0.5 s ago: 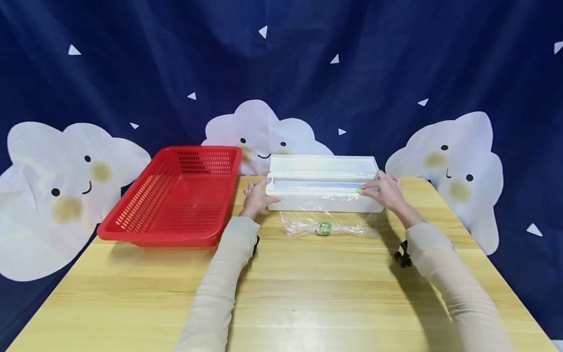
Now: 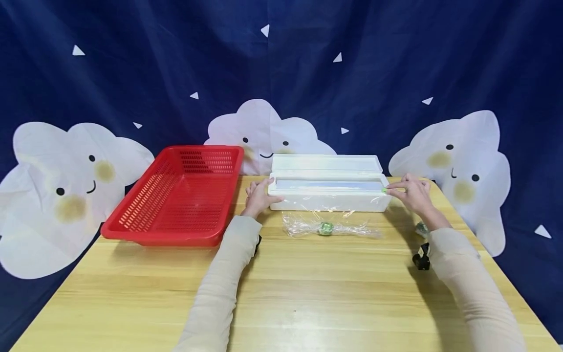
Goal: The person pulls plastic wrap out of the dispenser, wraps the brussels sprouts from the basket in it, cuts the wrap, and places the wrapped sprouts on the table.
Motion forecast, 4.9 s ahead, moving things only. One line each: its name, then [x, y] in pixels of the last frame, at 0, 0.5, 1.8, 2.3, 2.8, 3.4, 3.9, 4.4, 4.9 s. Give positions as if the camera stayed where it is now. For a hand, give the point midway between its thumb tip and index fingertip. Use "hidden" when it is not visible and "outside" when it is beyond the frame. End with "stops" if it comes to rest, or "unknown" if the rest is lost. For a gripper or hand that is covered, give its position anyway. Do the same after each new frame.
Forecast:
left hand: [277, 188] [277, 187] [323, 230] [323, 229] [322, 225] [321, 226] [314, 238] [300, 221] [326, 249]
right hand: [388, 192] [391, 190] [328, 226] [326, 228] [327, 225] [327, 226] [328, 237] stops

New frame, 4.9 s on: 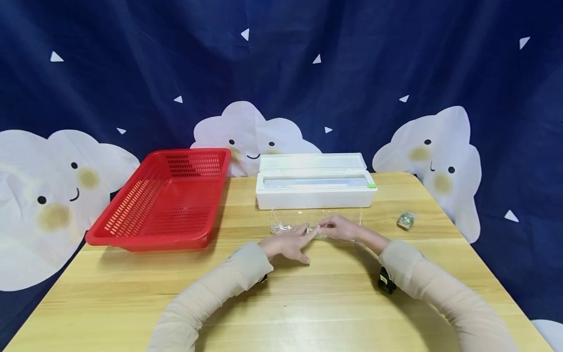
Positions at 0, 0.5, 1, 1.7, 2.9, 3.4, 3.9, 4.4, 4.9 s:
left hand: [314, 244] [311, 238] [307, 232] [304, 227] [308, 237] [298, 237] [295, 236] [312, 241] [312, 241]
right hand: [317, 230] [313, 229] [311, 231] [313, 238] [312, 232] [312, 239] [315, 245] stops

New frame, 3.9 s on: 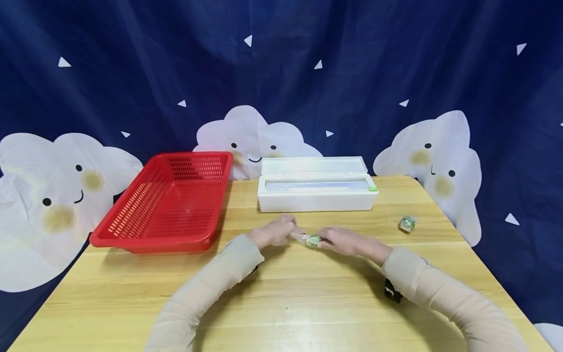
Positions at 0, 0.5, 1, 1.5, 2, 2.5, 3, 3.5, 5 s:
left hand: [297, 239] [314, 244] [313, 244] [314, 241] [312, 244] [311, 242] [310, 222] [311, 222] [313, 229]
right hand: [317, 247] [318, 249] [319, 247] [318, 259] [314, 262] [315, 249] [312, 246] stops

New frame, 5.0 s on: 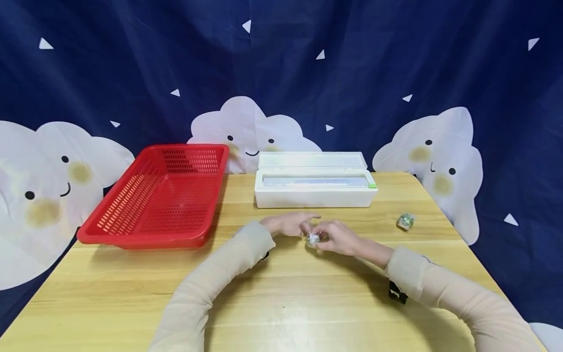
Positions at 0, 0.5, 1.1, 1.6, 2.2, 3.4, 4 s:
brussels sprout in plastic wrap: [313, 239] [312, 235] [310, 233] [310, 230] [307, 229] [308, 235] [310, 243]
left hand: [311, 226] [314, 231] [310, 225] [309, 220] [308, 227] [306, 239] [313, 234]
right hand: [310, 242] [311, 236] [306, 224] [307, 232] [304, 230] [309, 242] [308, 245]

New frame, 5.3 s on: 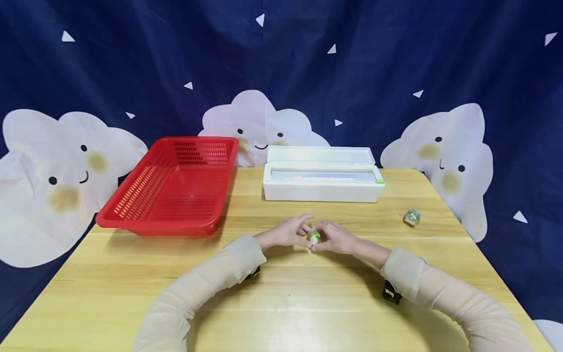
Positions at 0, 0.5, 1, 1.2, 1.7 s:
brussels sprout in plastic wrap: [314, 237] [316, 238] [334, 236] [347, 236] [383, 235]
left hand: [312, 231] [306, 232] [293, 231] [285, 226] [252, 213]
right hand: [309, 244] [311, 243] [331, 240] [345, 239] [380, 239]

